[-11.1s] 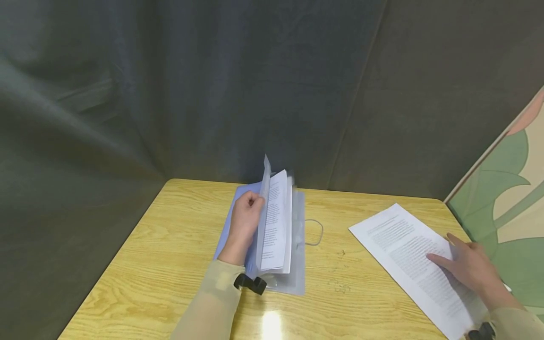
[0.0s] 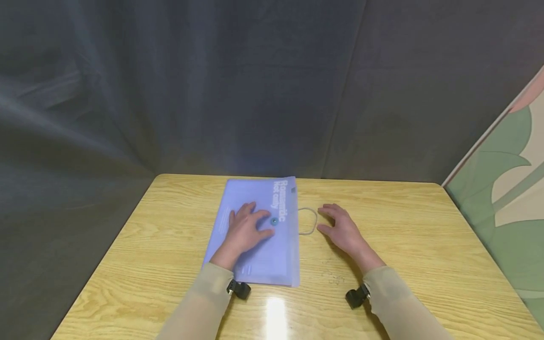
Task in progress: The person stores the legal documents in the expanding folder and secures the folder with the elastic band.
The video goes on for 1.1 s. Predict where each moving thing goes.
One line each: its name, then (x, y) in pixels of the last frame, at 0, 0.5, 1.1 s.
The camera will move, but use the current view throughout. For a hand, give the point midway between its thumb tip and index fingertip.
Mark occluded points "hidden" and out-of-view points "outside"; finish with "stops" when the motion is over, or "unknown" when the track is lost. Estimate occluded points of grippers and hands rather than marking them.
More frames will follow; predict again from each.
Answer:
right hand: (325, 218) (321, 224) (308, 215)

